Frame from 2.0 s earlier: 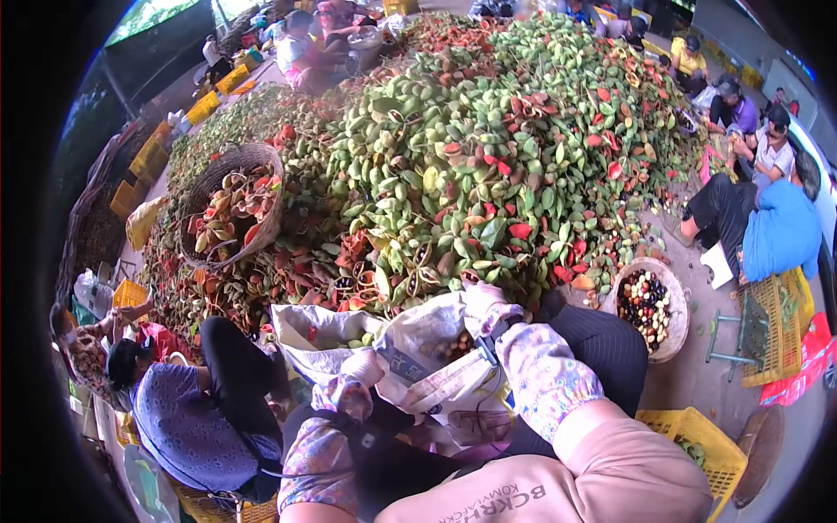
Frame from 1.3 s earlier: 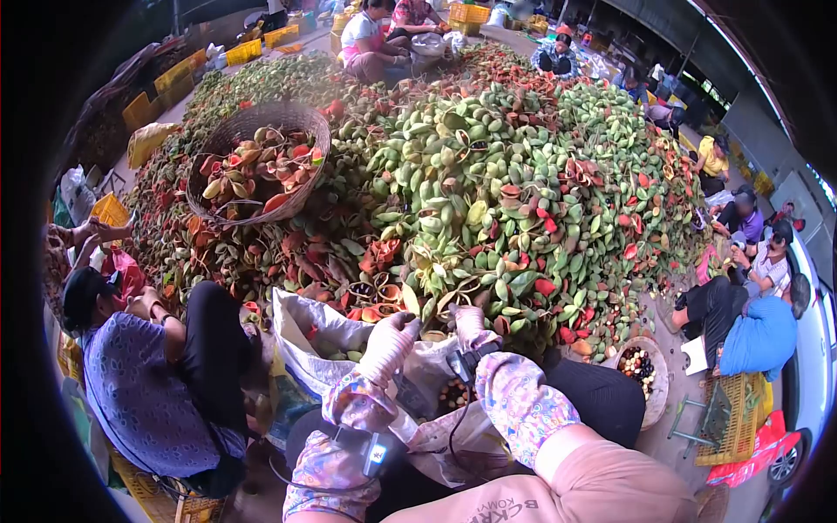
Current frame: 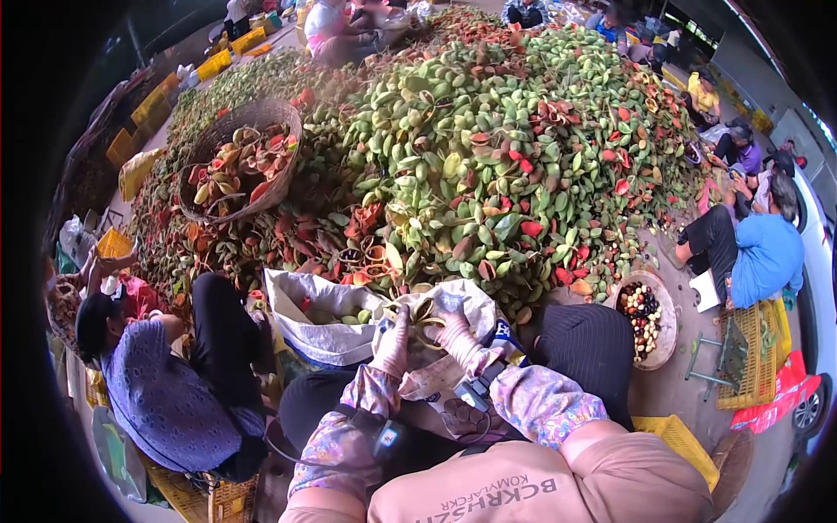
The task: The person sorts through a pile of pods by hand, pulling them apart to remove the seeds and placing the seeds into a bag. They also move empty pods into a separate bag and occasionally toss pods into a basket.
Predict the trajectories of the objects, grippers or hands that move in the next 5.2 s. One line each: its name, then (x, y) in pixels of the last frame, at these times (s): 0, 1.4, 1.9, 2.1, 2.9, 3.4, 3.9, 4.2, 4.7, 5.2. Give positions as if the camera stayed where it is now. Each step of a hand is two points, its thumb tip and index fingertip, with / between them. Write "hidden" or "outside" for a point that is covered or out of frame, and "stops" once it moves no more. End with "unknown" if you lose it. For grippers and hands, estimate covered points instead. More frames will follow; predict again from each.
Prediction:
yellow-green pod cluster: (421, 320) (420, 318) (421, 312) (417, 312) (427, 343) (426, 338) (426, 334) (397, 304) (374, 234) hidden
left hand: (404, 308)/(422, 327) (425, 312)/(416, 301) (429, 317)/(413, 307) (426, 316)/(413, 306) (417, 313)/(433, 323) (419, 316)/(414, 323) (424, 320)/(410, 332) (385, 290)/(399, 298) (364, 341)/(355, 337) (362, 365)/(356, 365)
right hand: (421, 334)/(422, 314) (425, 317)/(423, 315) (433, 327)/(436, 316) (428, 324)/(426, 317) (423, 321)/(417, 316) (417, 333)/(411, 314) (430, 318)/(430, 311) (417, 316)/(409, 310) (389, 247)/(387, 245) (370, 295)/(372, 280)

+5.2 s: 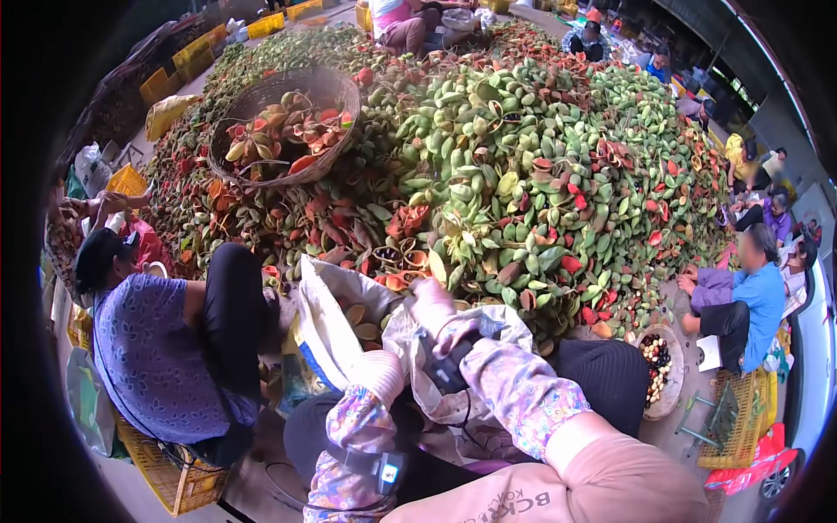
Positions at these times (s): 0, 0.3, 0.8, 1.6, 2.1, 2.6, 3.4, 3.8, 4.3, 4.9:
reddish-green pods on a stem: (437, 268) (435, 273) (466, 311) (492, 382) (487, 360) (503, 370) (494, 365) (489, 349) (412, 365) hidden
left hand: (391, 377)/(385, 375) (414, 348)/(402, 351) (443, 320)/(450, 321) (473, 366)/(472, 334) (495, 375)/(476, 356) (520, 384)/(511, 360) (474, 327)/(502, 339) (482, 349)/(482, 324) (404, 309)/(409, 310) (413, 323)/(414, 328)
right hand: (412, 304)/(416, 288) (442, 283)/(438, 276) (487, 322)/(476, 310) (500, 372)/(489, 363) (501, 344)/(491, 328) (536, 342)/(502, 333) (516, 321)/(501, 331) (501, 352)/(496, 336) (503, 332)/(499, 323) (494, 341)/(489, 333)

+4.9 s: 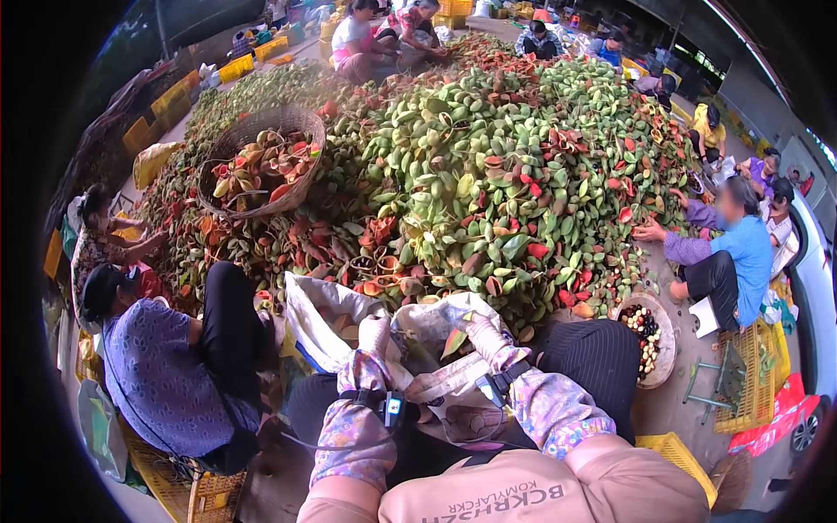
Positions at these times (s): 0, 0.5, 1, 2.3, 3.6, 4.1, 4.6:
small dark-seeded pod: hidden hidden hidden (494, 281) (443, 335) (437, 334) (433, 323)
left hand: (386, 316)/(388, 322) (389, 304)/(391, 306) (385, 284)/(391, 285) (398, 289)/(406, 291) (433, 322)/(435, 335) (433, 317)/(442, 326) (428, 311)/(437, 322)
right hand: (455, 319)/(450, 313) (409, 362)/(413, 352) (419, 324)/(426, 325) (494, 278)/(501, 273) (442, 341)/(448, 317) (431, 344)/(430, 336) (436, 321)/(436, 322)

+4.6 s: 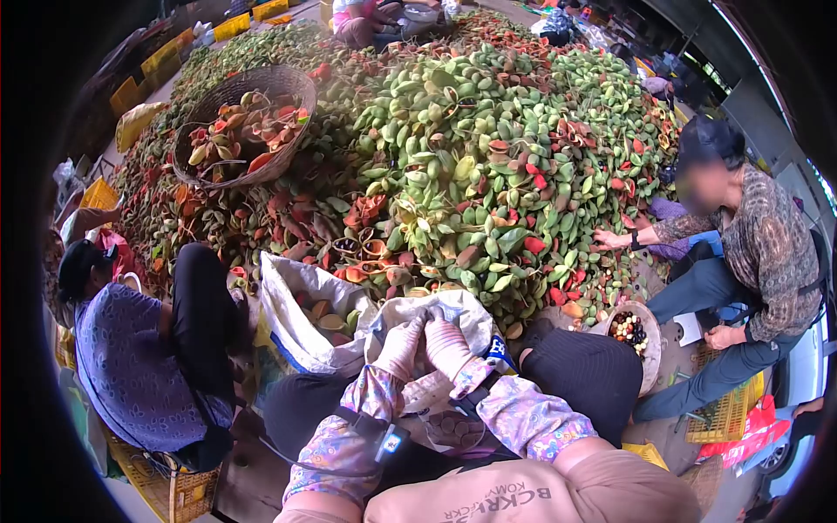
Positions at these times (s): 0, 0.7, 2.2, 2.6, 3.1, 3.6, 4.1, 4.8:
green and brown split pod: hidden (387, 271) (396, 307) (433, 313) (424, 305) (435, 316) (306, 306) hidden
left hand: (421, 312)/(430, 323) (372, 280)/(373, 276) (416, 321)/(412, 319) (416, 316)/(409, 320) (437, 317)/(434, 321) (454, 333)/(432, 322) (337, 305)/(328, 305) (361, 274)/(363, 278)
right hand: (428, 323)/(428, 322) (390, 289)/(392, 263) (434, 339)/(435, 334) (458, 301)/(451, 301) (437, 330)/(432, 316) (421, 324)/(422, 312) (438, 315)/(437, 311) (448, 221)/(444, 225)

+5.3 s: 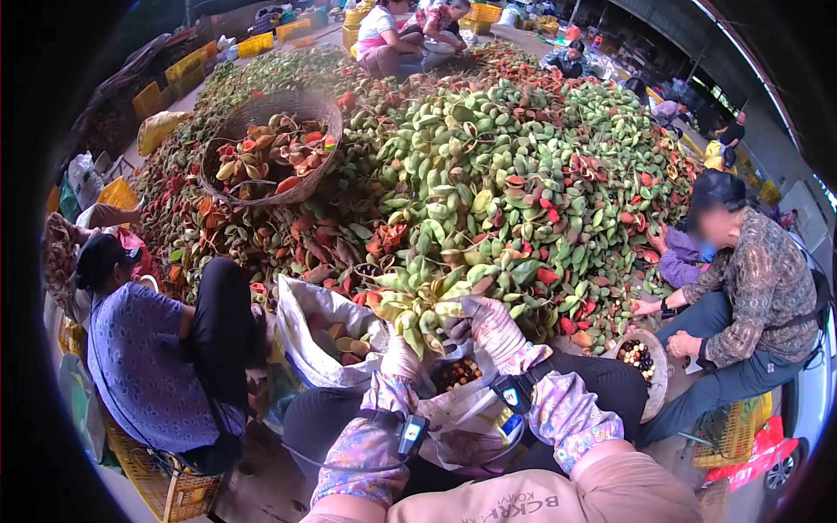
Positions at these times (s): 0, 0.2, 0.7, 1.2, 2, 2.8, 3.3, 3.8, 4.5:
large cluster of pointed green pods: (425, 303) (444, 335) (575, 403) (638, 418) (792, 442) hidden hidden hidden hidden
brown pod with black seeds: hidden hidden hidden hidden hidden hidden (488, 271) (445, 309) (458, 356)
left hand: (390, 315)/(421, 310) (392, 314)/(424, 306) (465, 344)/(465, 327) (495, 372)/(472, 306) (406, 316)/(418, 306) (405, 305)/(419, 301) (408, 295)/(420, 297) (431, 308)/(452, 306) (468, 368)/(470, 343)
right hand: (468, 299)/(454, 306) (485, 332)/(471, 330) (539, 362)/(517, 339) (537, 379)/(538, 343) (809, 390)/(821, 347) (534, 277)/(528, 277) (485, 272)/(488, 262) (475, 305)/(453, 294) (466, 340)/(458, 334)

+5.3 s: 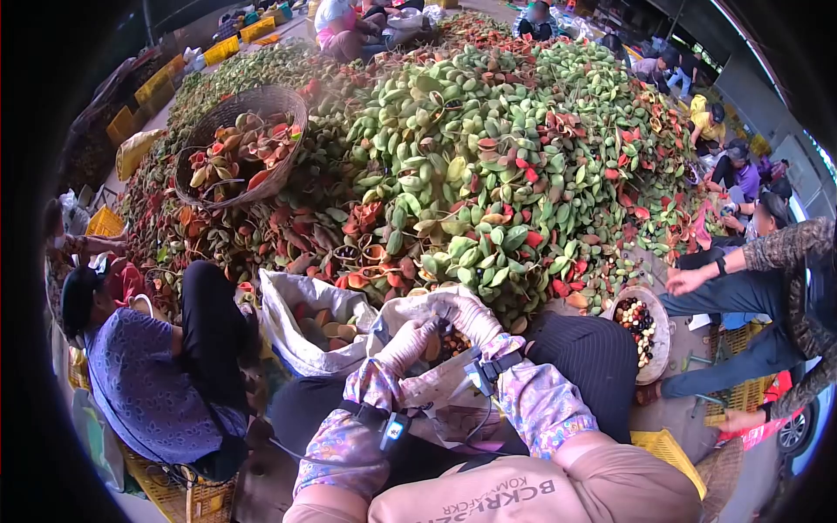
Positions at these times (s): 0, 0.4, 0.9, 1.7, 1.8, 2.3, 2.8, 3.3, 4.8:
brown pod with black seeds: (435, 327) (427, 326) (405, 311) hidden hidden hidden hidden hidden hidden
small cluster of plump green pods: hidden hidden hidden (447, 263) (436, 272) (404, 300) (434, 310) (799, 332) hidden
left hand: (436, 318)/(438, 329) (422, 319)/(427, 333) (407, 307)/(395, 320) (410, 291)/(411, 301) (416, 294)/(425, 309) (422, 314)/(434, 303) (428, 315)/(417, 274) (408, 309)/(403, 286) (439, 306)/(438, 292)
right hand: (439, 301)/(433, 290) (426, 335)/(417, 316) (434, 320)/(425, 313) (472, 267)/(465, 265) (466, 279)/(456, 278) (428, 338)/(430, 318) (448, 327)/(435, 307) (787, 355)/(781, 324) (545, 294)/(548, 291)

